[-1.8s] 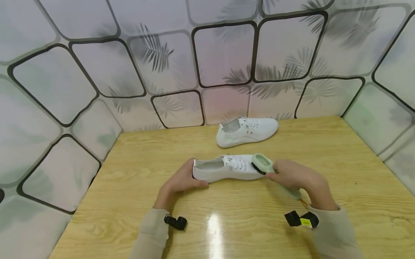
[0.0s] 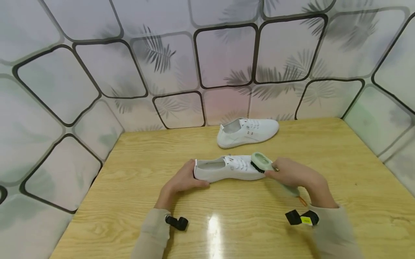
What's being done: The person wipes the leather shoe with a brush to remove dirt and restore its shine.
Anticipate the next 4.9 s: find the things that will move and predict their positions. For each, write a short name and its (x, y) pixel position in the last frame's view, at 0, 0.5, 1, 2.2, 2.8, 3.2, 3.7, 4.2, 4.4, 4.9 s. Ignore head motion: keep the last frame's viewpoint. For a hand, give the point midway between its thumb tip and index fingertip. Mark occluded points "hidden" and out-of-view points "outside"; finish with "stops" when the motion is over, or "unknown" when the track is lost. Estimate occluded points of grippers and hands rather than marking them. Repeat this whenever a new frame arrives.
white leather shoe: (231, 168) (231, 168) (229, 160) (229, 163) stops
pale green shoe brush: (274, 173) (277, 171) (272, 161) (261, 158) (257, 155) (256, 156) (255, 155) (255, 155) (243, 160) (244, 161)
left hand: (210, 175) (207, 175) (204, 166) stops
right hand: (268, 174) (270, 172) (264, 164) (256, 158) (253, 150) (250, 152) (250, 150) (250, 151) (242, 154) (243, 155)

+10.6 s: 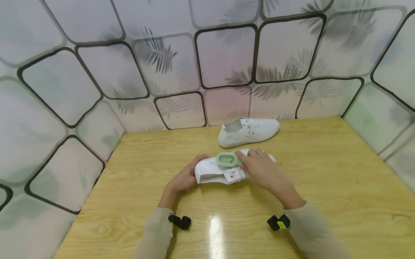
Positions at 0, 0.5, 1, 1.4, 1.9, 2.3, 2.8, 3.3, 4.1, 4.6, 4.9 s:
white leather shoe: (233, 170) (233, 168) (233, 167) (234, 168) (234, 168) (234, 166) (233, 167) (236, 158) stops
pale green shoe brush: (243, 161) (254, 157) (258, 158) (261, 159) (257, 158) (263, 158) (251, 158) (231, 171) (228, 170) (219, 173) (216, 173)
right hand: (240, 159) (249, 156) unknown

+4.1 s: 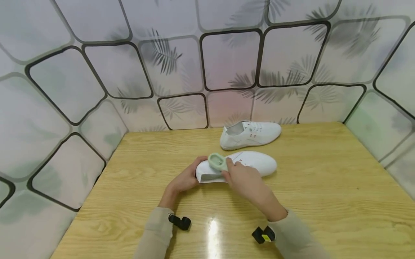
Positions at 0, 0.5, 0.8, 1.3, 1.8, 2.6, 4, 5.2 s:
white leather shoe: (238, 161) (238, 163) (238, 164) (238, 164) (237, 163) (235, 171) (234, 169) (235, 166)
pale green shoe brush: (230, 172) (221, 174) (218, 175) (216, 177) (217, 176) (239, 162) (257, 161) (285, 164)
right hand: (226, 167) (217, 168) (212, 172) (212, 171) (212, 173) (231, 162) (254, 155) (278, 164)

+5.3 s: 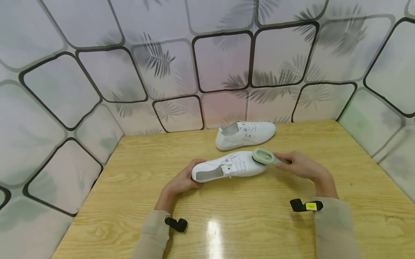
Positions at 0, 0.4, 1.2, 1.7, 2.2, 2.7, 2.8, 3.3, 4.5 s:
white leather shoe: (230, 166) (230, 166) (230, 166) (231, 166) (230, 165) (230, 166) (230, 166) (230, 166) (195, 187)
left hand: (205, 173) (205, 174) (205, 174) (205, 174) (205, 174) (205, 174) (205, 174) (204, 174) (179, 212)

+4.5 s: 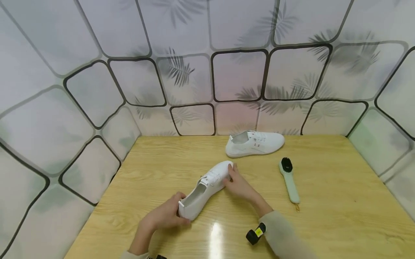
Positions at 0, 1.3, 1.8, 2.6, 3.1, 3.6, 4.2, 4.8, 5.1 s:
white leather shoe: (206, 189) (173, 156) stops
white leather shoe: (255, 144) (255, 144) (255, 144) (255, 144) (255, 144) (252, 146) (241, 159) (239, 169) (238, 165)
left hand: (190, 210) (170, 180) (167, 193) (219, 165) (230, 148) (230, 153) (222, 171) (212, 181) (214, 175)
right hand: (226, 171) (170, 172) (192, 177) (261, 170) (284, 173) (291, 174) (292, 175) (289, 183) (290, 180)

